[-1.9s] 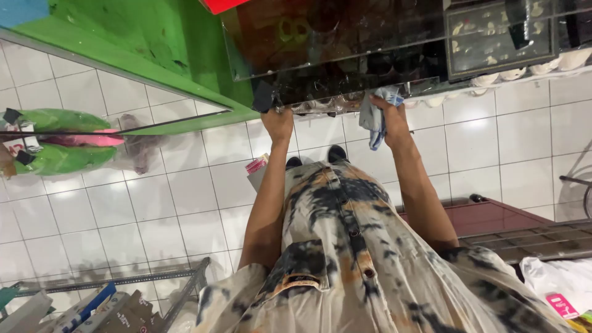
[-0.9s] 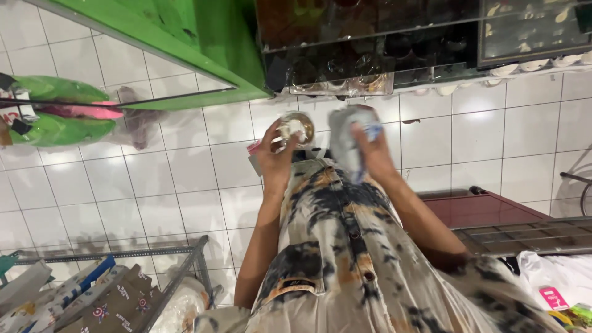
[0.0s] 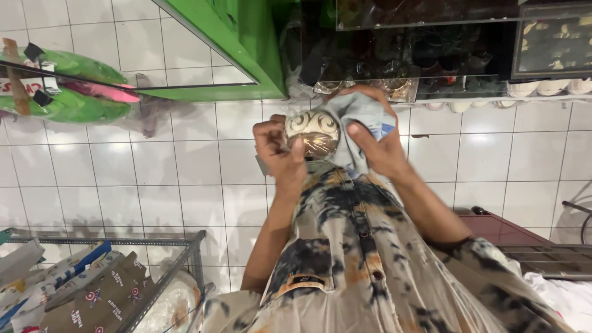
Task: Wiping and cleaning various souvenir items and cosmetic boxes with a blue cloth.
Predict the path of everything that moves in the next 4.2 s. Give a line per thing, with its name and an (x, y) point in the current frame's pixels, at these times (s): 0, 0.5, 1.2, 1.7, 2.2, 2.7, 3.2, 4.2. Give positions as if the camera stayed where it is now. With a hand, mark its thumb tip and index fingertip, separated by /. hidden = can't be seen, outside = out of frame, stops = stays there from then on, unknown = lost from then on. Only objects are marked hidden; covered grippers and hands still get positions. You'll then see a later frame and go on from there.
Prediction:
light blue cloth: (361, 125) (360, 124) (343, 117) (363, 119) (335, 112) (332, 112) (346, 119) (355, 127)
wrapped white swirl-patterned bangle: (312, 133) (325, 128) (306, 127) (317, 123) (309, 133) (308, 131) (314, 131) (314, 114)
left hand: (305, 140)/(285, 129) (326, 138)/(309, 108) (293, 135)/(298, 115) (294, 129)/(313, 105) (315, 135)/(310, 122) (306, 134)/(302, 118) (297, 127)/(314, 115) (312, 124)/(299, 105)
right hand: (336, 135)/(337, 104) (345, 143)/(341, 105) (329, 136)/(334, 105) (339, 130)/(363, 92) (320, 133)/(332, 88) (322, 132)/(317, 94) (339, 129)/(337, 96) (341, 130)/(361, 100)

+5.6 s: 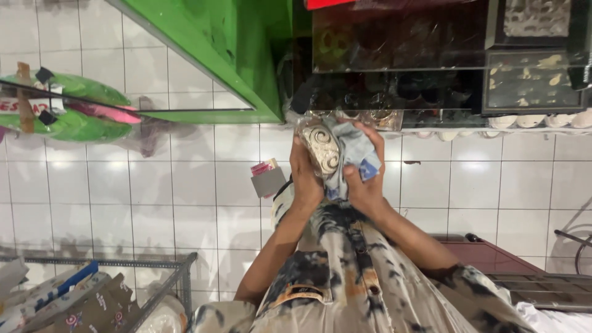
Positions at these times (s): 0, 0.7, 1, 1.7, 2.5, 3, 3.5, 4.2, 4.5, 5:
light blue cloth: (354, 155) (377, 136) (382, 134) (446, 90) (441, 77) (423, 91) (394, 129) (389, 131) stops
wrapped white swirl-patterned bangle: (320, 148) (335, 138) (342, 120) (414, 67) (411, 49) hidden hidden hidden hidden hidden
left hand: (297, 138)/(319, 124) (330, 149)/(319, 144) (339, 128)/(323, 106) (405, 84)/(389, 60) (410, 70)/(398, 37) outside unknown
right hand: (344, 164)/(358, 122) (361, 135)/(379, 105) (361, 135)/(386, 101) (425, 84)/(464, 60) (416, 74)/(459, 46) (407, 95)/(438, 63) (392, 123)/(391, 119) (392, 115)/(384, 115) stops

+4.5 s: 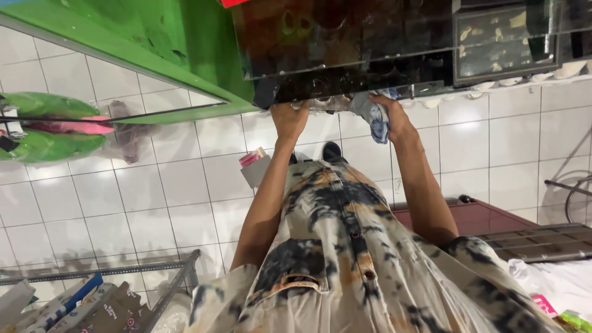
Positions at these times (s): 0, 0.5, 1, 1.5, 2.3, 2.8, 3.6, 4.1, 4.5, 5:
light blue cloth: (372, 113) (373, 114) (365, 112) (364, 111) (364, 115) (372, 117) (358, 113) (358, 117) (363, 125) (342, 117)
bunch of wrapped white and gold bangles: hidden hidden hidden (321, 99) (321, 99) (321, 99) (324, 105) (323, 106) (312, 107) (286, 115)
wrapped gold bangle: hidden hidden hidden hidden hidden hidden hidden hidden (356, 104) (352, 123)
left hand: (310, 98)/(297, 84) (312, 93)/(294, 84) (310, 88)/(298, 82) (310, 85)/(299, 83) (308, 85)/(300, 80) (293, 83)/(286, 85) (319, 86)/(314, 86) (320, 87)/(314, 84) (301, 104)/(303, 102) (273, 109)/(279, 105)
right hand: (373, 94)/(366, 95) (371, 94)/(365, 96) (365, 93)/(361, 94) (361, 93)/(358, 91) (358, 103)/(356, 102) (365, 107)/(363, 107) (363, 87)/(355, 91) (355, 99)/(352, 100) (357, 113)/(354, 111) (337, 98)/(336, 95)

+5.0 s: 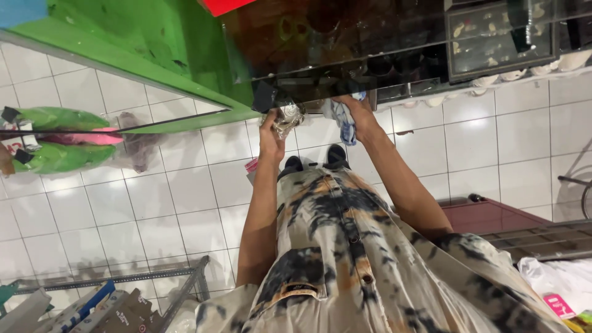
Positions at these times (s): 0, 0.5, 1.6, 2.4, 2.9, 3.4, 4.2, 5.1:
light blue cloth: (342, 117) (382, 158) outside outside outside (416, 73) (410, 109) (412, 122)
bunch of wrapped white and gold bangles: (287, 116) (257, 163) (291, 83) (268, 44) (251, 7) (286, 18) (389, 7) hidden
wrapped gold bangle: (352, 123) (351, 144) hidden hidden hidden hidden hidden hidden
left hand: (274, 110)/(280, 106) (246, 168)/(254, 158) (276, 85)/(286, 71) (254, 53)/(254, 36) (228, 1)/outside (254, 7)/outside (372, 5)/outside outside
right hand: (337, 97)/(336, 95) (371, 157)/(369, 135) outside outside outside (404, 63)/(409, 47) (403, 98)/(410, 83) (401, 116)/(403, 103)

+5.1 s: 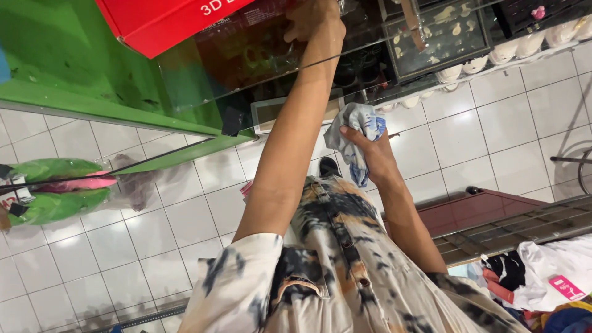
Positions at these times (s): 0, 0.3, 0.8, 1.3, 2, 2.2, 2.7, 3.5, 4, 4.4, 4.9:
light blue cloth: (355, 134) (356, 134) (344, 144) (315, 122) (313, 118) (331, 128) (375, 112) (336, 32) (262, 149) (243, 151) (253, 129)
wrapped pink and gold bangle: hidden hidden hidden hidden hidden (296, 106) (305, 67) hidden hidden hidden hidden
shallow black cosmetic box with tan inside: (294, 113) (294, 113) (294, 113) (294, 113) (279, 109) (274, 113) (246, 145) (203, 186) (204, 174) (205, 161) (207, 157)
left hand: outside/(298, 15) outside/(300, 18) (260, 55)/(264, 36) (241, 144)/(242, 144) (254, 118)/(257, 128) (248, 122)/(243, 119) (218, 163)/(216, 164) (168, 220)/(167, 215) (177, 208)/(190, 194) (173, 205)/(184, 188) (175, 195)/(187, 176)
right hand: (343, 130)/(345, 117) (344, 130)/(348, 119) (332, 145)/(335, 138) (307, 100)/(313, 87) (306, 101)/(308, 97) (325, 117)/(323, 114) (369, 101)/(361, 82) (333, 1)/outside (250, 167)/(247, 135) (253, 180)/(227, 154) (249, 151)/(233, 125)

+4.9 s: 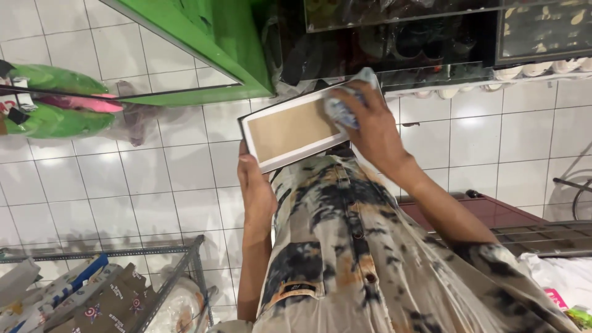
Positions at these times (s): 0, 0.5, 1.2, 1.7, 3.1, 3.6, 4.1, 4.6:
light blue cloth: (348, 104) (337, 105) (347, 110) (366, 117) (371, 108) (409, 91) (335, 117) (350, 110)
shallow black cosmetic box with tan inside: (307, 125) (355, 119) (315, 142) (306, 143) (294, 140) (293, 138) (301, 131) (288, 125)
left hand: (245, 156)/(251, 137) (285, 138)/(285, 124) (289, 141)/(294, 128) (254, 145)/(254, 133) (288, 135)/(286, 132) (270, 142)/(271, 131) (297, 135)/(295, 117) (258, 121)/(263, 106)
right hand: (334, 126)/(330, 95) (320, 131)/(317, 107) (339, 124)/(335, 100) (361, 122)/(360, 102) (352, 155)/(359, 105) (383, 129)/(416, 87) (340, 150)/(315, 123) (323, 143)/(326, 118)

